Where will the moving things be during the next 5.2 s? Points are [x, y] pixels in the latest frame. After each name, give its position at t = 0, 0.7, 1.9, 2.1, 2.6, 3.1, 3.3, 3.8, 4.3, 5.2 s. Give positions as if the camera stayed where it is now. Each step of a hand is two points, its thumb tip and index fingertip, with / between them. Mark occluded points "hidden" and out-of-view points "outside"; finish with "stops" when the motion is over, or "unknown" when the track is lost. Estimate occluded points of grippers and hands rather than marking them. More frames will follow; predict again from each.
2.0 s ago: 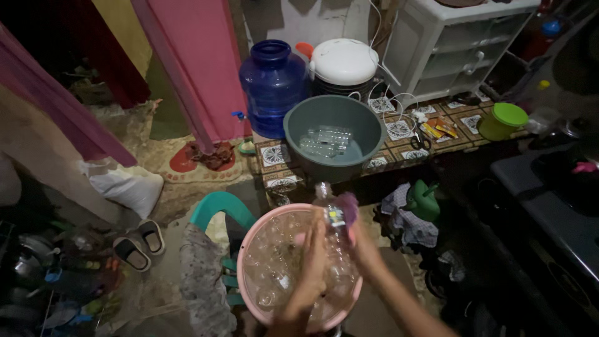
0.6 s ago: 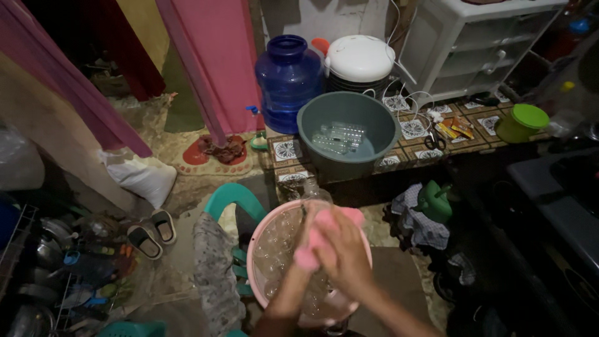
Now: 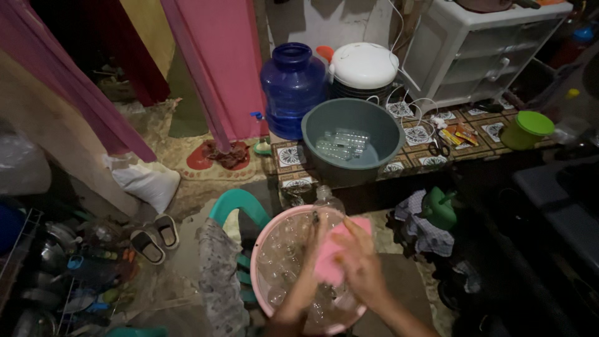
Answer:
pink and purple cloth: [339, 247] [350, 228] [405, 223] [399, 241] [375, 182] [353, 191] [354, 211] [368, 215] [345, 222] [335, 185]
clear plastic bottle: [328, 223] [349, 256] [362, 225] [361, 223] [340, 149] stops
clear plastic bottle: hidden hidden hidden hidden hidden hidden hidden [332, 210] [350, 222] [367, 210]
left hand: [318, 218]/[335, 223] [365, 273]/[334, 230] [364, 217]/[370, 213] [359, 217]/[350, 213] [340, 256]/[314, 246] [307, 271]/[290, 259] [315, 274]/[281, 261] [326, 220]/[314, 216] [337, 217]/[342, 213] [390, 210]/[344, 207]
right hand: [340, 254]/[335, 239] [352, 212]/[354, 215] [403, 216]/[395, 214] [399, 234]/[385, 232] [385, 164]/[381, 167] [360, 177]/[359, 177] [355, 185]/[352, 191] [369, 191]/[346, 183] [357, 224]/[341, 213] [335, 180]/[334, 174]

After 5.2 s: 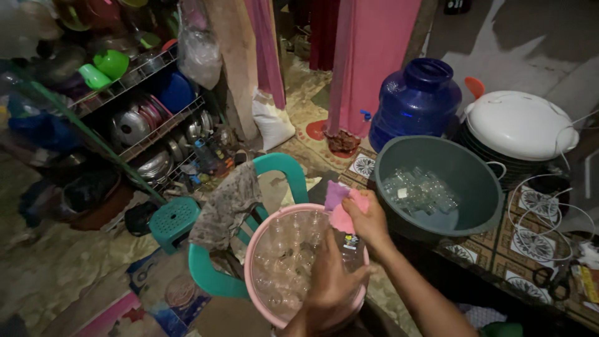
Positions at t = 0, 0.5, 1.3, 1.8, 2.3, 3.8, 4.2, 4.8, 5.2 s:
pink and purple cloth: [343, 206] [360, 195] [336, 232] [346, 211] [339, 211] [299, 220] [290, 233] [329, 227] [458, 217]
clear plastic bottle: [349, 248] [331, 242] [325, 228] [346, 258] [337, 251] [294, 244] [289, 251] [324, 247] [434, 210]
left hand: [366, 266]/[328, 227] [333, 241]/[311, 216] [313, 221]/[318, 212] [327, 228]/[356, 240] [321, 222]/[326, 218] [296, 228]/[310, 220] [287, 230]/[307, 232] [306, 228]/[328, 241] [296, 246]/[290, 240]
right hand: [346, 201]/[352, 196] [375, 192]/[365, 189] [323, 256]/[333, 225] [346, 205]/[340, 195] [346, 211]/[343, 205] [295, 258]/[300, 233] [284, 263]/[290, 241] [319, 258]/[337, 230] [450, 213]/[467, 208]

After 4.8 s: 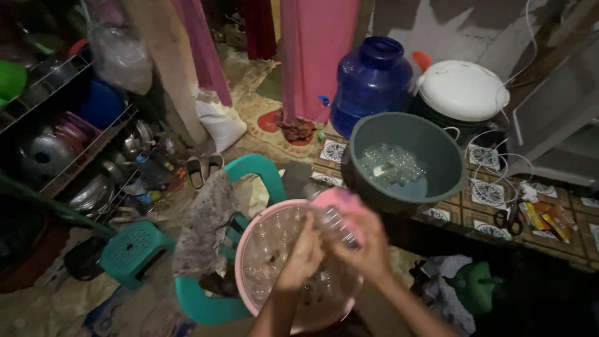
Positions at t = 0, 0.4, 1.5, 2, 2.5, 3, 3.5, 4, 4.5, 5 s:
pink and purple cloth: [342, 208] [446, 172] [409, 231] [291, 238] [288, 236] [306, 212] [298, 243] [296, 247] [299, 220] [303, 216]
clear plastic bottle: [335, 227] [423, 170] hidden hidden hidden hidden hidden hidden hidden hidden
clear plastic bottle: hidden hidden [340, 243] [289, 243] [286, 243] [295, 248] [281, 246] [282, 225] [295, 265] [287, 256]
left hand: [310, 213]/[332, 221] [299, 233]/[291, 228] [337, 246]/[333, 233] [306, 249]/[312, 238] [298, 244]/[308, 237] [300, 262]/[286, 228] [270, 227]/[269, 209] [274, 229]/[282, 216] [284, 245]/[298, 240] [285, 266]/[297, 228]
right hand: [337, 240]/[350, 209] [439, 170]/[452, 163] [428, 214]/[420, 204] [281, 233]/[289, 209] [298, 218]/[306, 212] [319, 191]/[314, 192] [300, 235]/[308, 226] [290, 232]/[305, 220] [301, 202]/[296, 202] [315, 199]/[308, 194]

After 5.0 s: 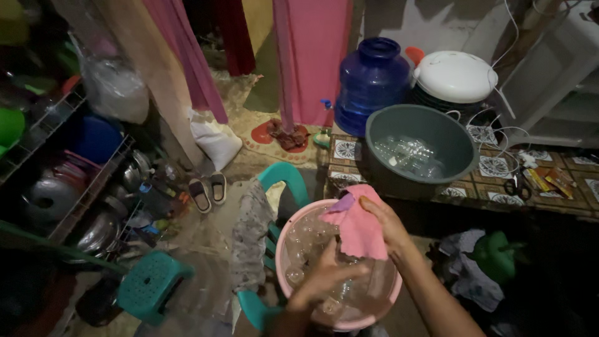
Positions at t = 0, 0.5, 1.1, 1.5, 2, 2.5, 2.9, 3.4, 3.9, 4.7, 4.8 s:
pink and purple cloth: [356, 222] [363, 216] [344, 226] [320, 247] [314, 252] [336, 244] [351, 243] [426, 212] [428, 199] [422, 244] [434, 245]
clear plastic bottle: [356, 262] [358, 256] [349, 267] [326, 257] [317, 259] [333, 253] [333, 225] [419, 184] [439, 161] hidden hidden
left hand: [364, 270]/[356, 234] [368, 265]/[344, 229] [340, 246]/[338, 239] [320, 243]/[333, 241] [306, 260]/[321, 251] [339, 239]/[350, 233] [325, 224]/[315, 214] [352, 213]/[352, 210] [351, 277]/[345, 275] [362, 266]/[361, 251] [363, 255]/[355, 237]
right hand: [365, 203]/[355, 201] [384, 197]/[371, 196] [346, 210]/[350, 201] [318, 261]/[337, 227] [323, 272]/[323, 241] [338, 227]/[347, 202] [356, 238]/[354, 228] [438, 201]/[423, 204] [432, 200]/[427, 197] [426, 238]/[424, 252] [436, 230]/[436, 225]

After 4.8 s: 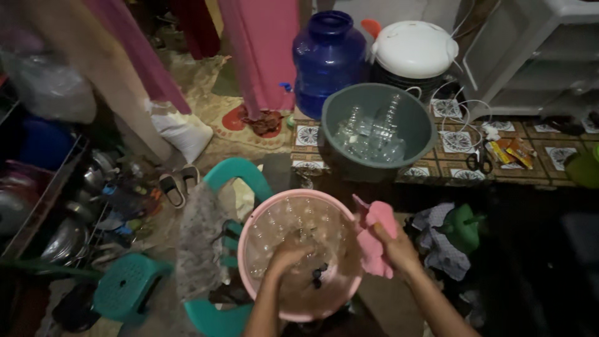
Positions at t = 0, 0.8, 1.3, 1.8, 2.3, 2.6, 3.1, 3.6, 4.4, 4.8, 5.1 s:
pink and purple cloth: [376, 237] [313, 251] [308, 200] [310, 197] [302, 219] [249, 241] [245, 251] [278, 215] [262, 232] [283, 231] [221, 252]
clear plastic bottle: [307, 239] [294, 247] [317, 253] [312, 248] [285, 251] [259, 259] [239, 238] [274, 270] [257, 266] [261, 265] [243, 244]
left hand: [312, 250]/[306, 231] [279, 249]/[286, 238] [305, 257]/[304, 242] [331, 268]/[291, 230] [282, 244]/[283, 227] [249, 231]/[264, 225] [238, 226]/[244, 210] [255, 240]/[288, 249] [257, 233]/[267, 223] [258, 238]/[280, 249] [253, 224]/[271, 228]
right hand: [376, 222]/[380, 215] [313, 242]/[314, 232] [308, 211]/[305, 194] [312, 205]/[316, 196] [298, 216]/[294, 218] [231, 272]/[249, 238] [229, 275]/[259, 245] [285, 207]/[278, 205] [247, 262]/[273, 234] [280, 235]/[288, 225] [222, 286]/[234, 253]

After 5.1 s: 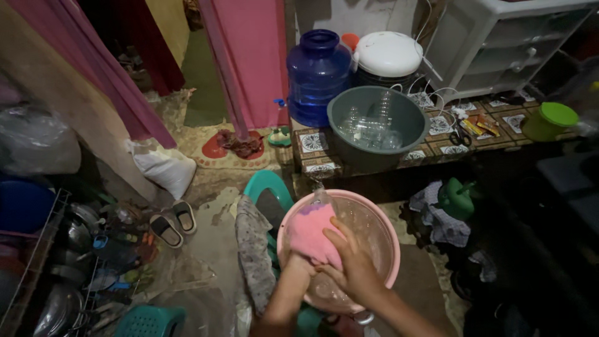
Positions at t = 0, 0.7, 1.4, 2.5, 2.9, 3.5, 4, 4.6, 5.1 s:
pink and purple cloth: [314, 234] [344, 213] [411, 191] [413, 158] [394, 187] [391, 256] [411, 216] [368, 200] [365, 200]
clear plastic bottle: [319, 229] [339, 216] [394, 196] [399, 143] [393, 134] stops
left hand: [311, 216]/[326, 217] [330, 214]/[342, 211] [393, 184]/[389, 180] [342, 194]/[335, 193] [344, 252]/[332, 244] [349, 254]/[344, 237] [340, 217]/[326, 202] [356, 216]/[345, 210] [360, 225]/[340, 209]
right hand: [322, 264]/[329, 231] [350, 238]/[348, 209] [412, 179]/[396, 188] [420, 135]/[404, 136] [388, 173]/[377, 176] [389, 246]/[385, 243] [406, 201]/[404, 199] [365, 185]/[362, 182] [359, 182]/[363, 170]

